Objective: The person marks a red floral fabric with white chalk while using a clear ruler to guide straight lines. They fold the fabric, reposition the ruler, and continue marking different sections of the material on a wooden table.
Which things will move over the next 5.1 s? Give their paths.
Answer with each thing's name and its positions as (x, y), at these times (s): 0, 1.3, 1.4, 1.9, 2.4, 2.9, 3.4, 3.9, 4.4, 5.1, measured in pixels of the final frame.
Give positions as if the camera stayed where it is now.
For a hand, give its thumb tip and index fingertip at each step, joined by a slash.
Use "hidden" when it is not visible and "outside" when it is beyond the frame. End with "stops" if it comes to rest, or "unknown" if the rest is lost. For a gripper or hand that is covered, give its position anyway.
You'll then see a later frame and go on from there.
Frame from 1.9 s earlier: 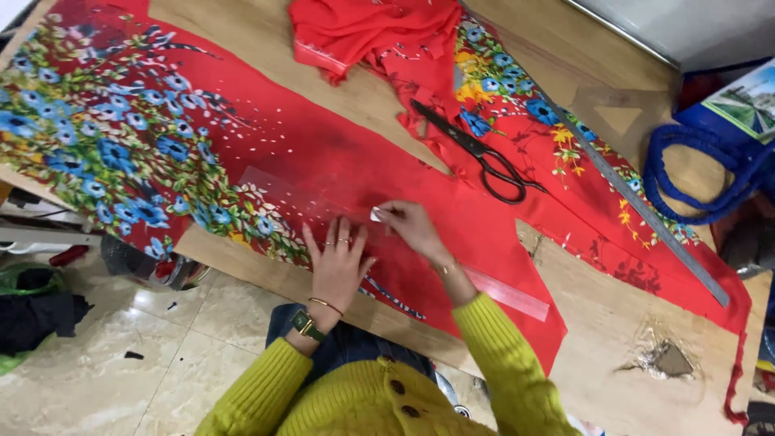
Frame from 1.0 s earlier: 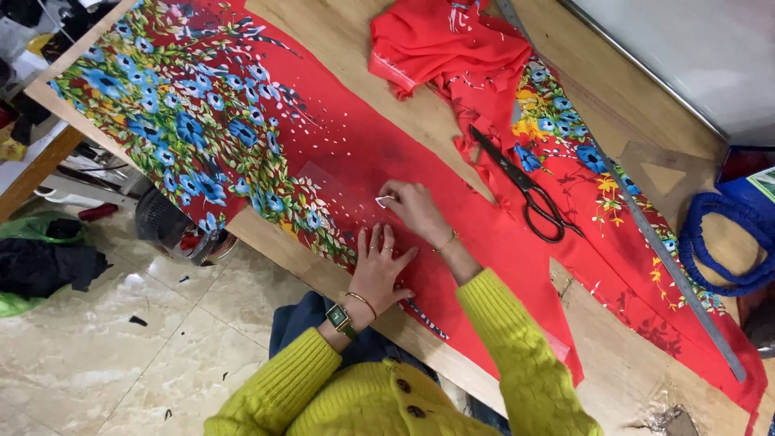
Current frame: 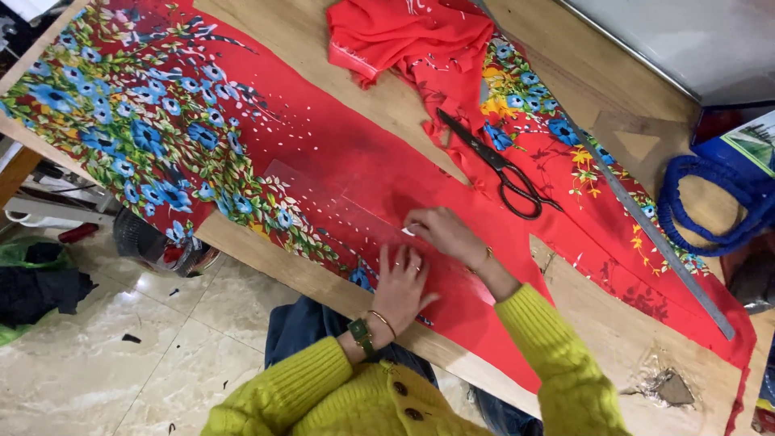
clear plastic ruler: (402, 247) (402, 247) (402, 247) (409, 245) (409, 246) (408, 249) (394, 253) (399, 249) (406, 245) (408, 216)
white tailor's chalk: (408, 230) (521, 294) (525, 295) (500, 307) (495, 305) (495, 310) (477, 319) (475, 312) (480, 306) (488, 254)
left hand: (436, 294)/(425, 260) (470, 313)/(475, 281) (470, 312)/(475, 281) (410, 258)/(405, 235) (406, 258)/(404, 234) (408, 257)/(408, 241) (359, 236)/(339, 217) (344, 234)/(333, 207) (343, 230)/(336, 201) (336, 206)/(335, 181)
right hand: (411, 229)/(407, 229) (520, 294)/(517, 293) (528, 296)/(523, 290) (505, 307)/(507, 302) (497, 302)/(502, 301) (497, 306)/(502, 307) (478, 320)/(482, 316) (476, 313)/(479, 312) (481, 307)/(484, 306) (490, 253)/(492, 253)

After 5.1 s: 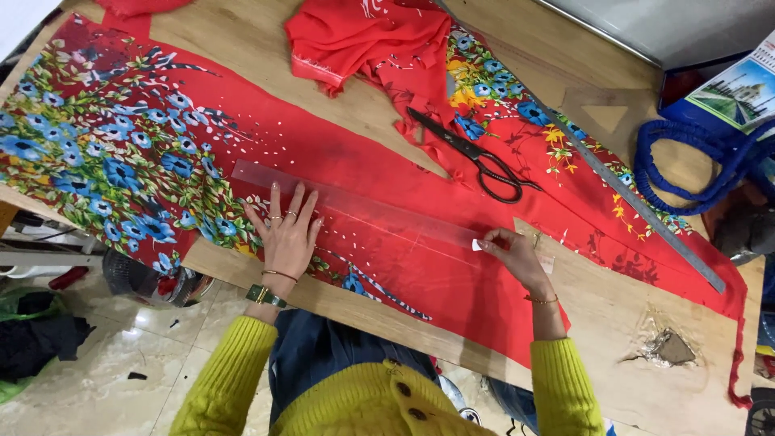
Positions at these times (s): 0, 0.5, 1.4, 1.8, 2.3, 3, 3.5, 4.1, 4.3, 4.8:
clear plastic ruler: (394, 218) (391, 217) (388, 217) (387, 217) (386, 216) (384, 216) (380, 211) (382, 212) (384, 211) (377, 245)
white tailor's chalk: (477, 245) (475, 244) (478, 241) (423, 237) hidden hidden (502, 255) (489, 254) (494, 251) (494, 276)
left hand: (321, 217)/(317, 193) (321, 217)/(315, 193) (319, 217)/(316, 194) (330, 201)/(325, 196) (357, 200)/(363, 213) (351, 199)/(380, 217) (358, 212)/(362, 192) (359, 214)/(355, 190) (361, 215)/(359, 191) (379, 255)/(383, 234)
right hand: (479, 243)/(480, 242) (478, 243)/(481, 243) (479, 242)/(484, 240) (420, 240)/(424, 236) (337, 217)/(337, 219) (483, 263)/(482, 258) (503, 255)/(508, 251) (493, 251)/(496, 251) (495, 250)/(499, 249) (497, 276)/(499, 275)

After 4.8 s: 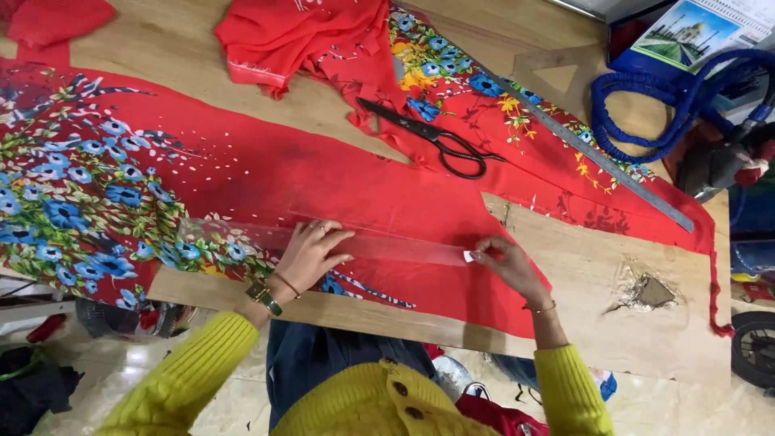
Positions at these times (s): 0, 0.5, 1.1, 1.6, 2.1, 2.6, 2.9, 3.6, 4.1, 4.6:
clear plastic ruler: (348, 245) (345, 247) (345, 246) (344, 245) (351, 246) (346, 248) (345, 248) (360, 244) (373, 245) (485, 241)
white tailor's chalk: (469, 256) (483, 254) (478, 258) (461, 242) (421, 239) (472, 252) (500, 259) (433, 275) (455, 275) (534, 273)
left hand: (350, 255)/(352, 233) (344, 259)/(344, 237) (344, 258)/(344, 239) (417, 300)/(421, 262) (423, 314)/(421, 261) (423, 316)/(422, 262) (415, 293)/(415, 259) (371, 259)/(364, 243) (371, 258)/(365, 240) (425, 254)/(424, 229)
right hand: (471, 256)/(474, 254) (485, 256)/(490, 260) (478, 261)/(483, 264) (461, 247)/(459, 243) (419, 246)/(419, 244) (463, 248)/(468, 251) (497, 265)/(500, 261) (424, 277)/(430, 274) (433, 279)/(441, 275) (520, 275)/(524, 272)

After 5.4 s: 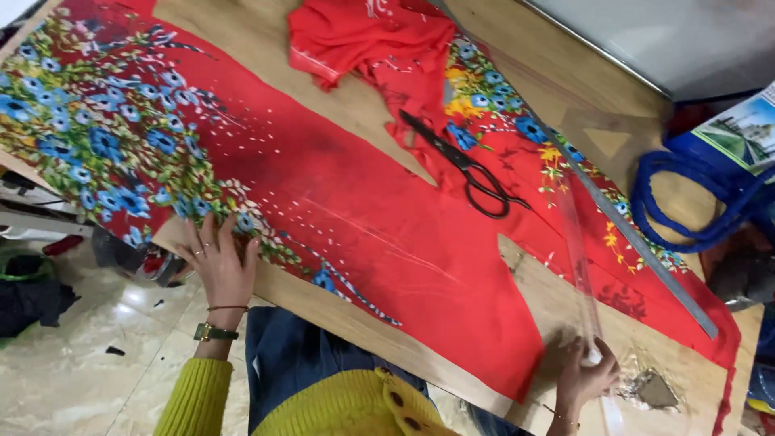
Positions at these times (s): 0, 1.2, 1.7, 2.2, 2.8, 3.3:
white tailor's chalk: (592, 357) (575, 336) stops
red floral fabric panel: (260, 176) (256, 103) (216, 174) (215, 174) (201, 161) (209, 165)
left hand: (256, 239)/(234, 219) (113, 0)/outside (63, 111)/(66, 86) (283, 169)/(288, 133) (249, 134)/(251, 99) (265, 139)/(262, 100)
right hand: (578, 343)/(596, 342) (465, 218)/(471, 222) (351, 244)/(354, 232) (352, 228)/(372, 210) (372, 211)/(386, 197) (393, 183)/(397, 165)

